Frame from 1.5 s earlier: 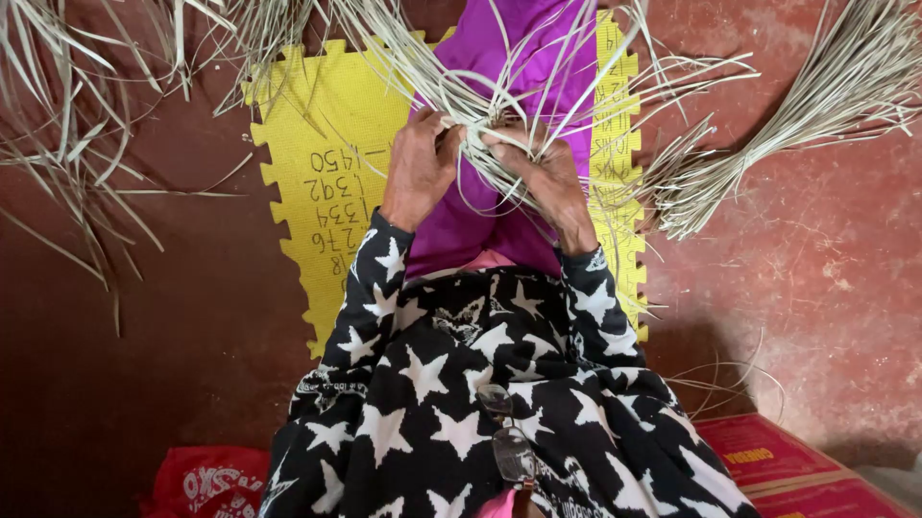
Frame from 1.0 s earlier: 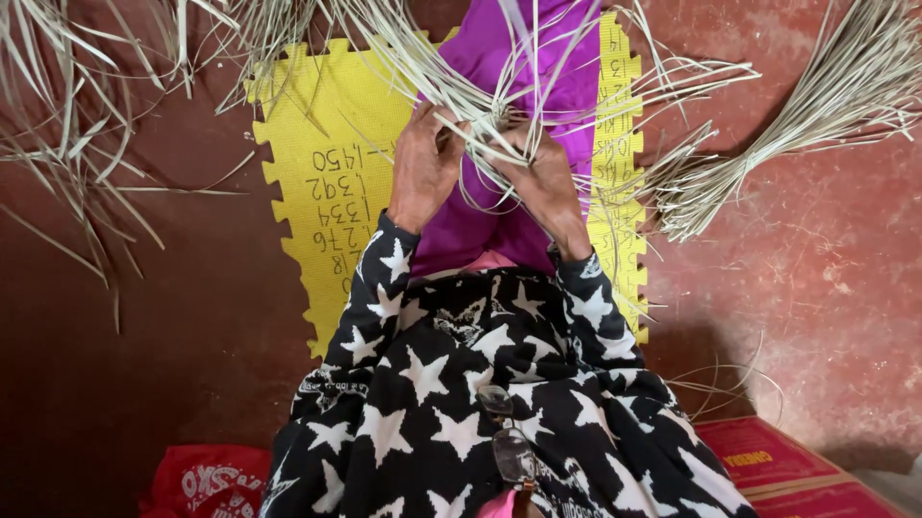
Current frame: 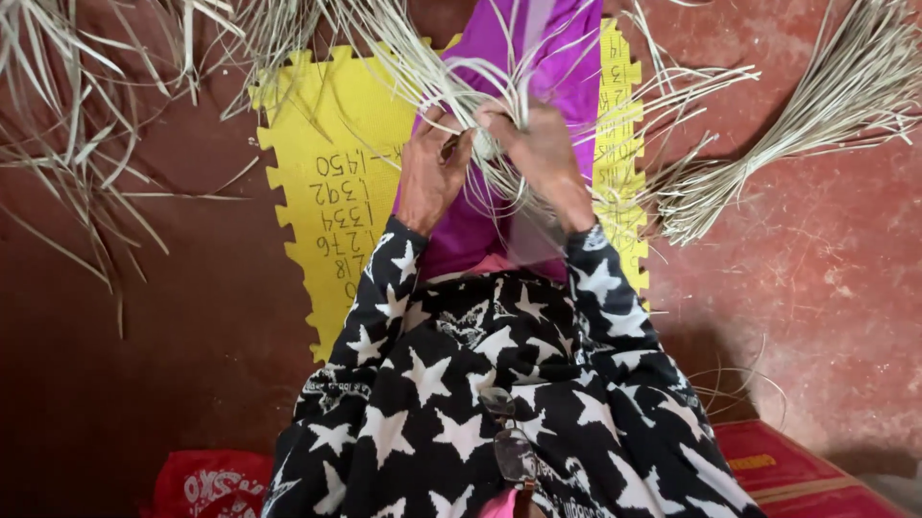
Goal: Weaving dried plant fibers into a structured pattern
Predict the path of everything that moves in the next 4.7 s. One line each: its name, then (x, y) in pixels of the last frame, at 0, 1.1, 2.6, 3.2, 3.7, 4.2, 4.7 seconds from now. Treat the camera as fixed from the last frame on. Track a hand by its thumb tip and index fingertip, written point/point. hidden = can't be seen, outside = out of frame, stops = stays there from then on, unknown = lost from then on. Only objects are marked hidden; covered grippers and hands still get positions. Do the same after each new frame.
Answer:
left hand: (476, 129)/(479, 116) (475, 129)/(461, 126) (476, 121)/(477, 121) (477, 121)/(474, 122) (487, 127)/(477, 103) (474, 124)/(473, 104) (474, 126)/(465, 94)
right hand: (481, 119)/(487, 119) (501, 146)/(496, 143) (488, 145)/(490, 132) (496, 154)/(494, 142) (476, 120)/(468, 117) (475, 103)/(482, 85) (468, 115)/(469, 111)

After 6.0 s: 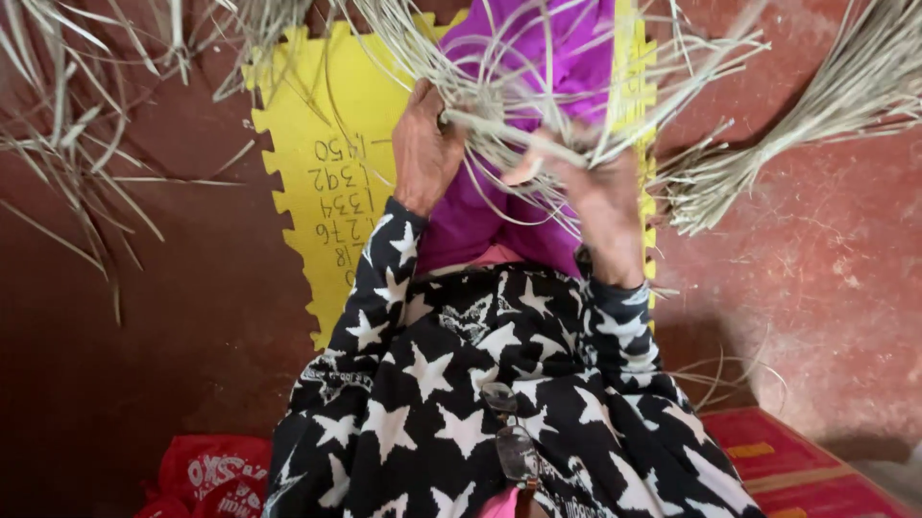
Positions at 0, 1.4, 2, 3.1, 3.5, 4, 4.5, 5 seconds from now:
left hand: (451, 125)/(461, 112) (476, 108)/(474, 104) (479, 111)/(479, 109) (481, 116)/(476, 87) (480, 122)/(471, 89) (463, 101)/(461, 83) (460, 99)/(450, 87) (469, 108)/(467, 110)
right hand: (533, 146)/(545, 141) (492, 137)/(492, 150) (495, 142)/(491, 129) (479, 66)/(476, 58) (468, 74)/(495, 40) (491, 113)/(481, 113) (500, 141)/(497, 153) (482, 130)/(500, 121)

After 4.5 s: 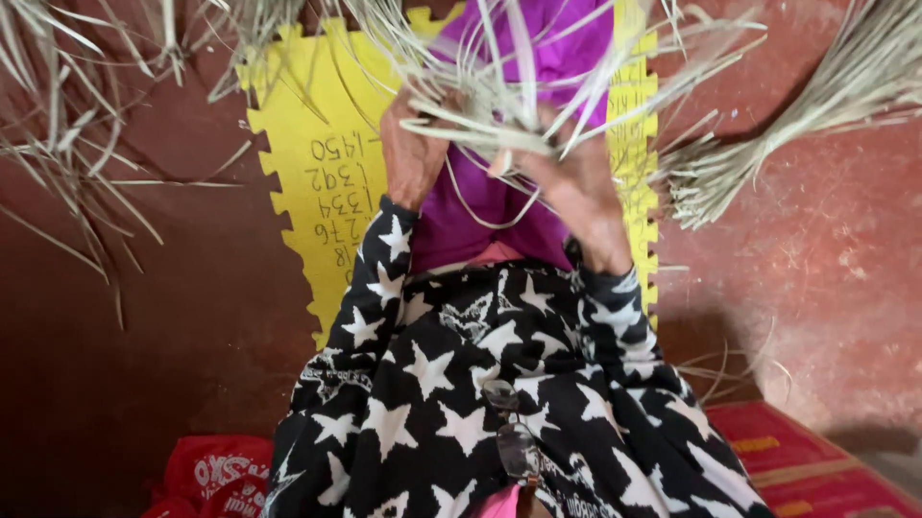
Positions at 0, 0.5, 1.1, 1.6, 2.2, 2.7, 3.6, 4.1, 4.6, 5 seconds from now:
left hand: (458, 98)/(447, 86) (467, 107)/(464, 109) (476, 114)/(477, 103) (478, 118)/(480, 101) (477, 120)/(475, 109) (475, 121)/(479, 95) (472, 113)/(468, 103) (478, 123)/(477, 109) (477, 123)/(484, 113) (483, 126)/(468, 104)
right hand: (497, 140)/(494, 153) (480, 129)/(498, 120) (483, 134)/(483, 131) (497, 120)/(495, 130) (488, 135)/(509, 137) (480, 102)/(494, 95) (498, 117)/(507, 115) (494, 126)/(506, 128) (499, 118)/(500, 122) (487, 120)/(494, 132)

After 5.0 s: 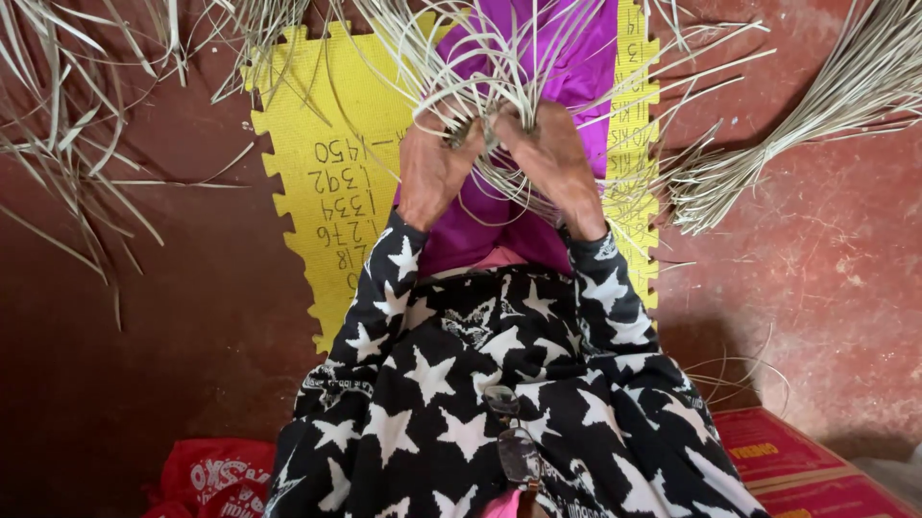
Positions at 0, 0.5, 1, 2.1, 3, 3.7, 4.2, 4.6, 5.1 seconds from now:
partly woven piece of pale dried fiber strips: (487, 118) (482, 117) (470, 116) (479, 113) (481, 122) (483, 115) (480, 126) (465, 130) (468, 131)
right hand: (490, 119)/(497, 131) (476, 132)/(472, 138) (543, 141)/(663, 94) (434, 206)/(475, 141) (433, 210)/(472, 146) (442, 209)/(470, 148) (531, 189)/(543, 175) (480, 115)/(466, 85) (484, 118)/(466, 98)

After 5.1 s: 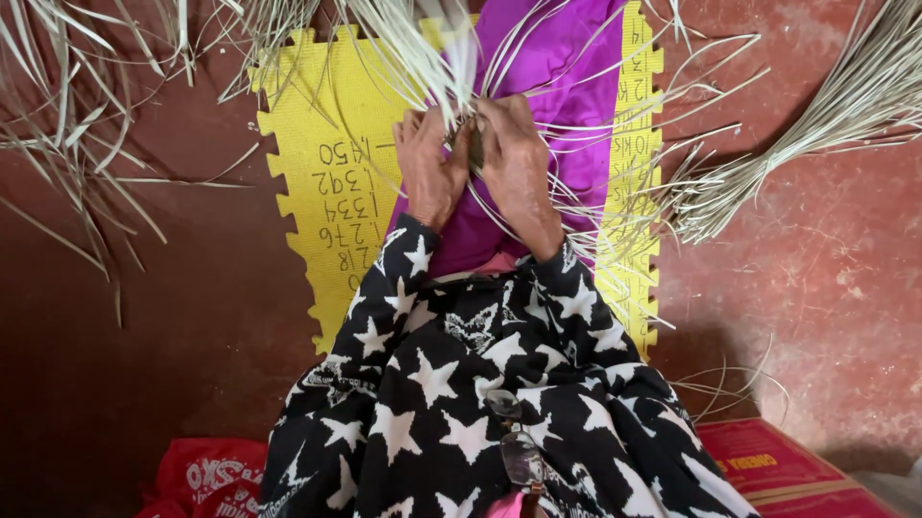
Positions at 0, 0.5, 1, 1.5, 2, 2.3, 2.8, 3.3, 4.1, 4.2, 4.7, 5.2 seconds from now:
left hand: (467, 124)/(463, 105) (460, 91)/(446, 111) (444, 158)/(407, 120) (454, 134)/(443, 139) (447, 143)/(450, 139) (449, 144)/(455, 144) (456, 147)/(461, 143) (462, 155)/(469, 148) (462, 140)/(460, 142) (463, 141)/(461, 145) (470, 145)/(469, 154) (483, 159)/(476, 155)
right hand: (491, 124)/(474, 104) (449, 176)/(465, 158) (483, 114)/(478, 109) (480, 115)/(471, 104) (472, 104)/(474, 103) (453, 130)/(454, 134) (464, 115)/(464, 113) (489, 169)/(481, 167) (481, 173)/(482, 170) (477, 172)/(479, 161) (475, 168)/(475, 163) (476, 139)/(472, 145)

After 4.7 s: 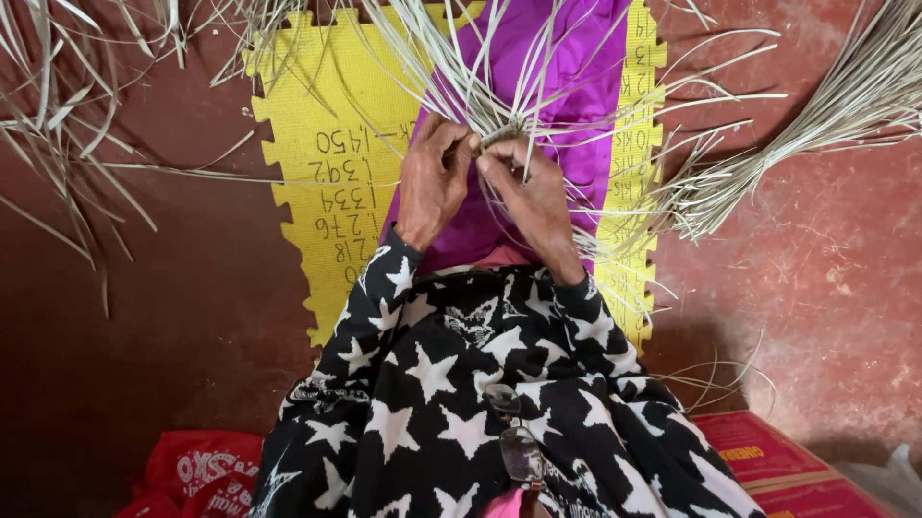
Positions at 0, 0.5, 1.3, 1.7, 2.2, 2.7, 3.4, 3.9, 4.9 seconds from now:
partly woven piece of pale dried fiber strips: (497, 135) (491, 138) (490, 137) (497, 141) (507, 135) (509, 133) (513, 128) (516, 127) (506, 128)
left hand: (474, 138)/(474, 147) (487, 152)/(480, 149) (483, 151)/(474, 153) (473, 142)/(473, 147) (484, 142)/(483, 140) (489, 139)/(490, 139) (491, 138)/(492, 137) (493, 140)/(492, 137) (487, 132)/(477, 138)
right hand: (479, 162)/(479, 156) (483, 133)/(479, 139) (480, 122)/(478, 113) (497, 166)/(493, 161) (511, 155)/(508, 142) (499, 155)/(517, 164) (504, 153)/(503, 148) (513, 158)/(509, 147) (515, 122)/(516, 109)

